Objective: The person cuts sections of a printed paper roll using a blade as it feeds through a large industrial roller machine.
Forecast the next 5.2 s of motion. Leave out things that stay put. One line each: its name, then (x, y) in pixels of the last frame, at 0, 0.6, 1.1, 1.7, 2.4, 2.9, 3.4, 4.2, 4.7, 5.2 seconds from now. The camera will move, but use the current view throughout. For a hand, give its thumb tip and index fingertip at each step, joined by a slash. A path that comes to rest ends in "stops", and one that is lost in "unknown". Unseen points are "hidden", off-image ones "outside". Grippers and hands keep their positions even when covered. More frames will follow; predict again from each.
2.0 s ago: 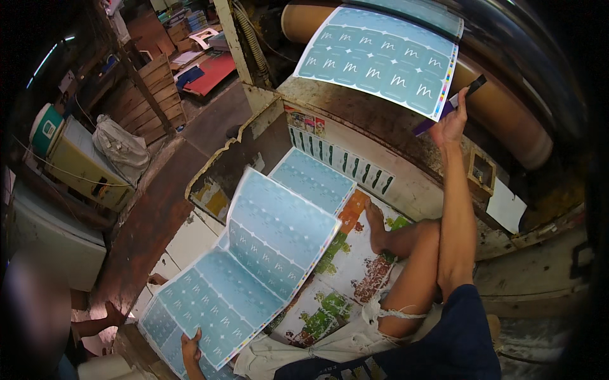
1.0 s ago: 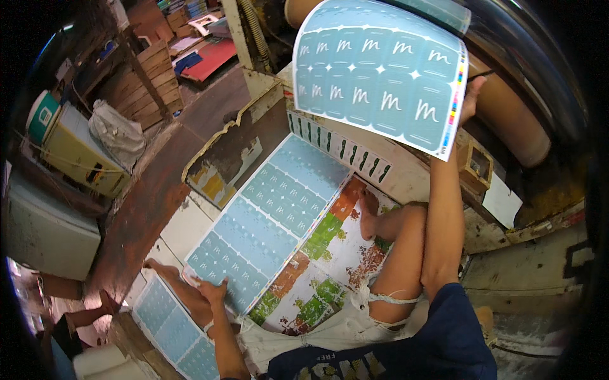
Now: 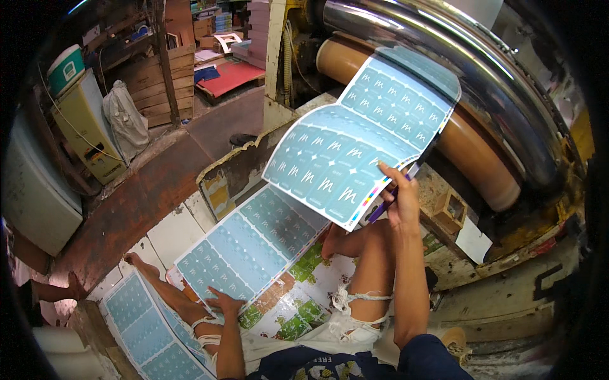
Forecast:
purple-handled blade: (394, 194) (385, 226) (380, 218) (430, 188) (434, 147) (433, 140) (420, 147) (377, 188) (355, 211) (344, 225)
blue printed sheet: (252, 245) (250, 227) (250, 227) hidden hidden hidden hidden hidden hidden hidden
blue printed sheet: (366, 133) (369, 139) (372, 138) (352, 143) (327, 180) (312, 200) (268, 222) (268, 231) (259, 229) (254, 227)
blue printed sheet: hidden hidden hidden hidden (414, 87) (412, 94) (402, 104) (365, 136) (350, 141) (352, 131)
left hand: (248, 296)/(212, 284) (298, 260)/(301, 245) (276, 213)/(270, 205) (274, 262)/(257, 254) (244, 285)/(226, 275) (236, 302)/(219, 294) (203, 300)/(190, 297) (229, 273)/(203, 266) (230, 294)/(210, 280) (247, 285)/(225, 266)
right hand: (389, 166)/(396, 165) (375, 203)/(376, 197) (361, 211)/(358, 223) (438, 182)/(427, 184) (437, 139)/(433, 141) (438, 141)/(432, 122) (426, 154)/(416, 140) (384, 198)/(376, 182) (360, 218)/(350, 203) (359, 230)/(347, 211)

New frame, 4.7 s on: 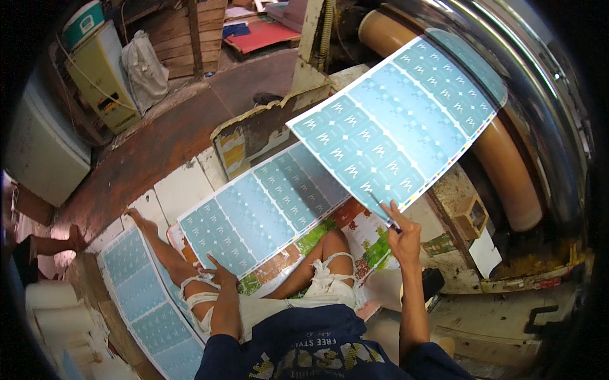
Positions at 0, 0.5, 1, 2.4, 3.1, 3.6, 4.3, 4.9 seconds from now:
purple-handled blade: (387, 216) (372, 235) (345, 275) (483, 171) (466, 151) (449, 163) (430, 195) (397, 227)
blue printed sheet: (266, 204) (260, 204) (262, 229) hidden hidden hidden hidden hidden
blue printed sheet: (400, 123) (420, 103) (441, 137) (364, 192) (335, 204) (286, 218) (301, 213) (296, 210)
blue printed sheet: hidden hidden hidden (459, 95) (455, 101) (443, 114) (428, 128) (416, 137)
left hand: (225, 274)/(205, 257) (244, 268)/(221, 245) (328, 232)/(325, 222) (230, 291)/(221, 277) (212, 306)/(201, 295) (193, 288)/(185, 282) (227, 253)/(221, 246) (256, 267)/(224, 258)
right hand: (392, 225)/(384, 204) (389, 243)/(380, 217) (362, 283)/(355, 258) (479, 166)/(489, 159) (476, 167)/(467, 147) (456, 181)/(449, 160) (434, 207)/(429, 188) (401, 233)/(395, 214)

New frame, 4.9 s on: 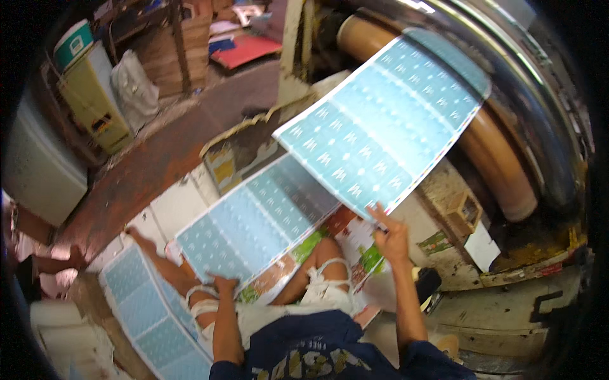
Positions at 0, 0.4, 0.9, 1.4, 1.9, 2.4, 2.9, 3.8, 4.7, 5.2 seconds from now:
purple-handled blade: (375, 224) (345, 247) (322, 263) (298, 281) (354, 222) (483, 135) (456, 137) (433, 109) (431, 155) (412, 171)
blue printed sheet: (262, 214) (252, 226) (247, 220) (247, 220) hidden hidden hidden hidden hidden hidden
blue printed sheet: (385, 123) (376, 137) (378, 138) (368, 139) (355, 143) (339, 148) (314, 164) (270, 199) (278, 189) (334, 163)
blue printed sheet: hidden hidden hidden hidden hidden (451, 54) (451, 54) (432, 70) (438, 56) (425, 78)
left hand: (239, 278)/(206, 270) (230, 279)/(200, 276) (243, 251)/(229, 243) (274, 230)/(269, 220) (243, 241)/(237, 233) (221, 255)/(214, 243) (201, 266)/(194, 255) (165, 295)/(159, 286) (202, 246)/(196, 239) (251, 174)/(233, 166)
right hand: (380, 231)/(371, 210) (349, 254)/(341, 232) (335, 271)/(324, 243) (310, 286)/(302, 264) (363, 240)/(358, 222) (483, 126)/(479, 126) (454, 118)/(450, 120) (447, 119)/(430, 99) (438, 161)/(420, 128) (423, 175)/(397, 139)

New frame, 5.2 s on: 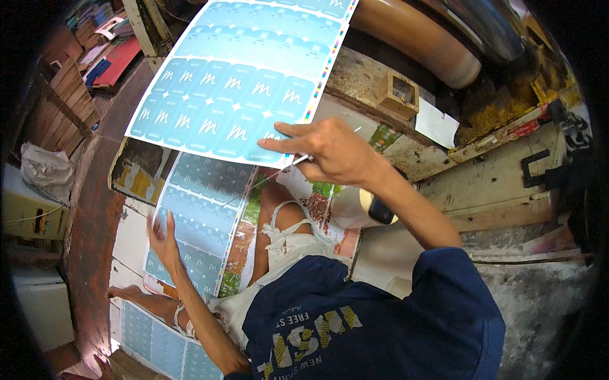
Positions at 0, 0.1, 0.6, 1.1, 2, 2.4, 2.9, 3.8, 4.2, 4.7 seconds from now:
purple-handled blade: (290, 165) (285, 178) (405, 203) (408, 201) (408, 203) (408, 201) (413, 206) (341, 137) (337, 152) (317, 96)
blue printed sheet: (247, 71) (241, 80) (231, 98) (225, 113) (209, 140) (202, 168) (203, 197) (212, 244) (184, 277) (200, 276)
blue printed sheet: hidden hidden hidden hidden hidden hidden (278, 25) (278, 25) (278, 25) (261, 51)
left hand: (165, 221)/(149, 219) (165, 179)/(175, 163) (182, 197)/(175, 187) (178, 242)/(170, 232) (167, 301)/(157, 290) (165, 322)/(155, 313) (171, 338)/(162, 328) (180, 349)/(172, 344) (177, 349)/(170, 344) (177, 358)/(172, 354)
right hand: (307, 160)/(258, 143) (305, 169)/(262, 154) (383, 211)/(397, 208) (389, 201)/(394, 203) (394, 195)/(396, 201) (395, 192)/(396, 199) (406, 188)/(404, 197) (342, 130)/(334, 130) (320, 139)/(325, 122) (326, 103)/(311, 91)

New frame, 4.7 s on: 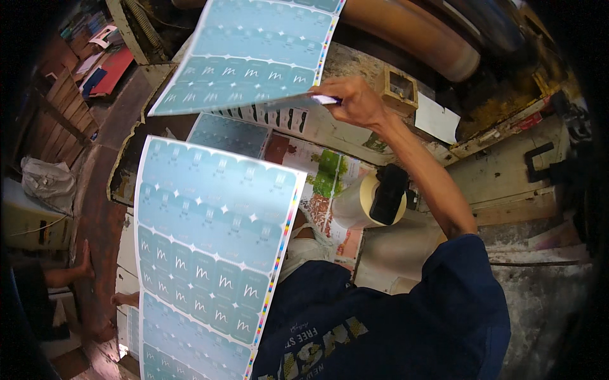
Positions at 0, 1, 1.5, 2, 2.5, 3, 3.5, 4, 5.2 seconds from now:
purple-handled blade: (319, 99) (268, 246) (415, 168) (413, 195) (443, 207) (438, 211) (425, 202) (369, 140) (316, 136)
blue printed sheet: (205, 280) (196, 248) (164, 272) hidden hidden hidden hidden hidden hidden
blue printed sheet: (257, 57) (239, 104) (227, 113) (218, 111) (231, 162) (221, 209) (203, 224) (201, 249) (209, 279)
left hand: (183, 362)/(178, 358) (162, 270)/(152, 278) (185, 237)/(174, 227) (172, 275)/(162, 266) (188, 314)/(179, 305) (187, 340)/(182, 335) (178, 348)/(174, 344) (183, 358)/(175, 355) outside
right hand: (328, 106)/(312, 94) (292, 244)/(266, 227) (386, 180)/(397, 175) (390, 204)/(409, 184) (427, 199)/(436, 201) (424, 198)/(428, 209) (416, 175)/(417, 192) (377, 132)/(370, 133) (323, 142)/(307, 123)

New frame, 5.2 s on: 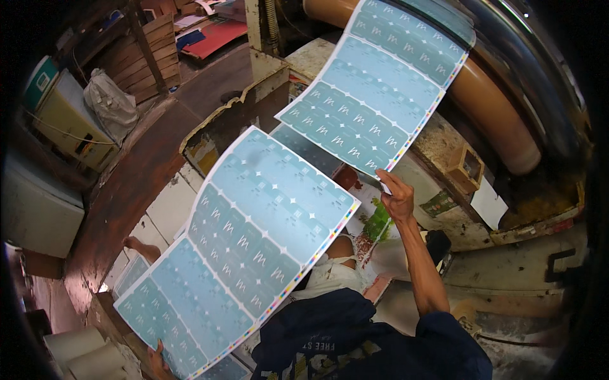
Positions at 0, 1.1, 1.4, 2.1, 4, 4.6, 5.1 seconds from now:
purple-handled blade: (383, 185) (341, 255) (325, 276) (277, 292) (429, 121) (346, 237) (347, 241)
blue printed sheet: (233, 266) (230, 226) (223, 236) (185, 243) hidden hidden hidden
blue printed sheet: (376, 85) (275, 173) (255, 180) (324, 126) (248, 233) (234, 238) (242, 228)
blue printed sheet: hidden hidden hidden (413, 14) (415, 45) (298, 184) (330, 158)
left hand: (162, 340)/(156, 335) (218, 277)/(186, 265) (214, 287)/(192, 272) (238, 254)/(235, 242) (178, 334)/(170, 329) (202, 292)/(199, 287) (207, 274)/(185, 268)
right hand: (386, 192)/(380, 171) (318, 259)/(318, 252) (303, 273)/(301, 264) (283, 299)/(273, 286) (440, 136)/(425, 115) (359, 239)/(340, 222) (357, 246)/(340, 227)

